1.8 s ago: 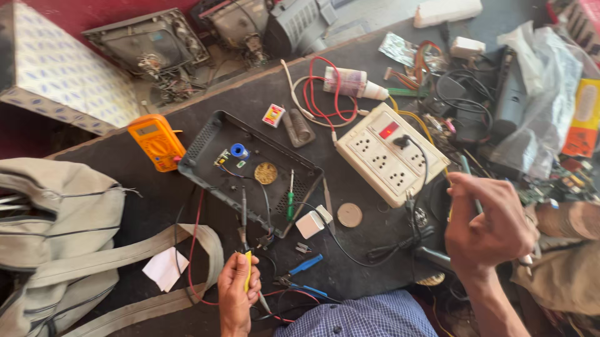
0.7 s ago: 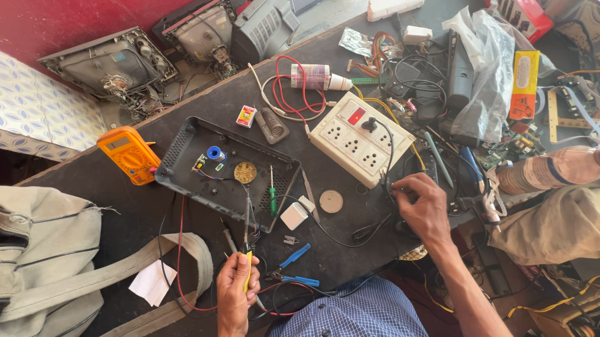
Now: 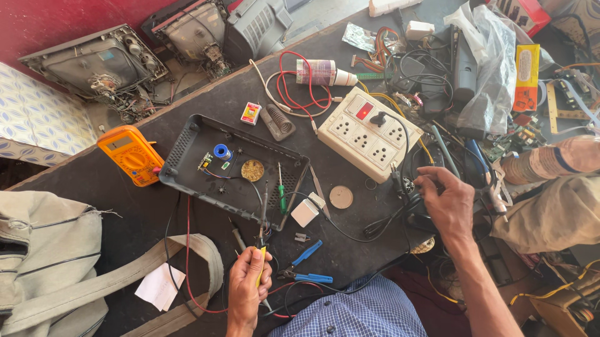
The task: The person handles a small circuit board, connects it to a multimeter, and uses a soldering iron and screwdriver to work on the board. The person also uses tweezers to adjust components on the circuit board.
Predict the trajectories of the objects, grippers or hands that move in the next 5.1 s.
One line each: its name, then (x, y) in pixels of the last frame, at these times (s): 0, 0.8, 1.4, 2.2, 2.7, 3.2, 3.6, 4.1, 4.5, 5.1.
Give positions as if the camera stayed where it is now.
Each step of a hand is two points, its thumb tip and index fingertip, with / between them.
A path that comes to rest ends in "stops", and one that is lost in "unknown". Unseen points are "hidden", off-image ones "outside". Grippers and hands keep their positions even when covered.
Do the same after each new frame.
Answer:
yellow-handled soldering iron: (262, 244) (257, 278) (276, 286) (254, 285) (281, 320) (290, 310) (288, 311) (286, 309) (286, 308) (289, 304)
blue-handled wire cutter: (302, 267) (302, 267) (302, 267) (289, 275) (253, 280) stops
small thin metal blade: (415, 180) (297, 227) (317, 236) (322, 263) (325, 279) (320, 268) (321, 270) (320, 268) stops
left hand: (257, 251)/(268, 260) (248, 282)/(258, 301) (268, 292)/(267, 313) (253, 295)/(259, 309) (277, 328)/outside (289, 317)/(284, 326) (287, 315)/(281, 328) (287, 318)/(278, 329) (287, 316)/(278, 326) (287, 310)/(283, 326)
right hand: (422, 179)/(421, 168) (304, 234)/(299, 222) (324, 245)/(323, 237) (301, 282)/(300, 277) (328, 281)/(327, 273) (326, 273)/(325, 265) (326, 273)/(324, 268) (323, 274)/(321, 268) stops

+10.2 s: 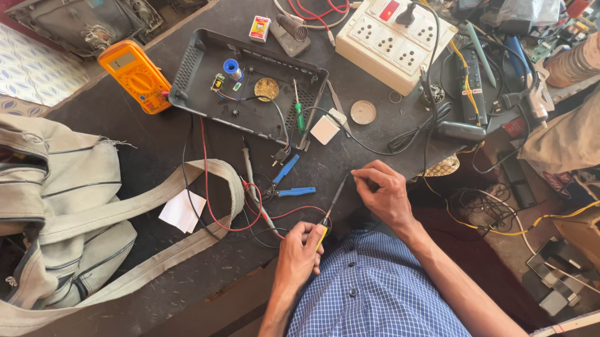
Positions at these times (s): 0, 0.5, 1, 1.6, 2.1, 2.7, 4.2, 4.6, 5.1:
left hand: (322, 226)/(322, 235) (316, 225)/(327, 239) (311, 226)/(328, 242) (311, 224)/(328, 240) (314, 224)/(326, 240) (315, 223)/(324, 240) (312, 224)/(331, 241) stops

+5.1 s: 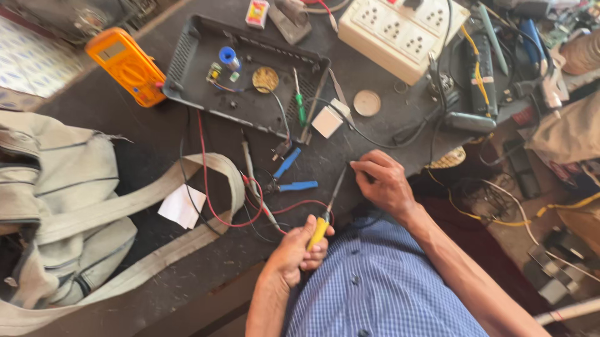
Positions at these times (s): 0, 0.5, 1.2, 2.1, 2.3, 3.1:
yellow-handled soldering iron: (326, 215) (322, 216) (323, 218) (316, 217) (314, 221) (310, 232)
small thin metal blade: (349, 163) (345, 168) (344, 172) (362, 159) (378, 160) (337, 213)
left hand: (311, 218)/(329, 236) (308, 217)/(328, 235) (308, 217)/(327, 234) (309, 221)/(321, 228) (315, 233)/(316, 222) (313, 242)/(316, 226)
right hand: (357, 174)/(353, 169) (354, 178)/(350, 172) (354, 175)/(351, 171) (366, 161)/(365, 156) (382, 163)/(382, 158) (349, 215)/(346, 208)

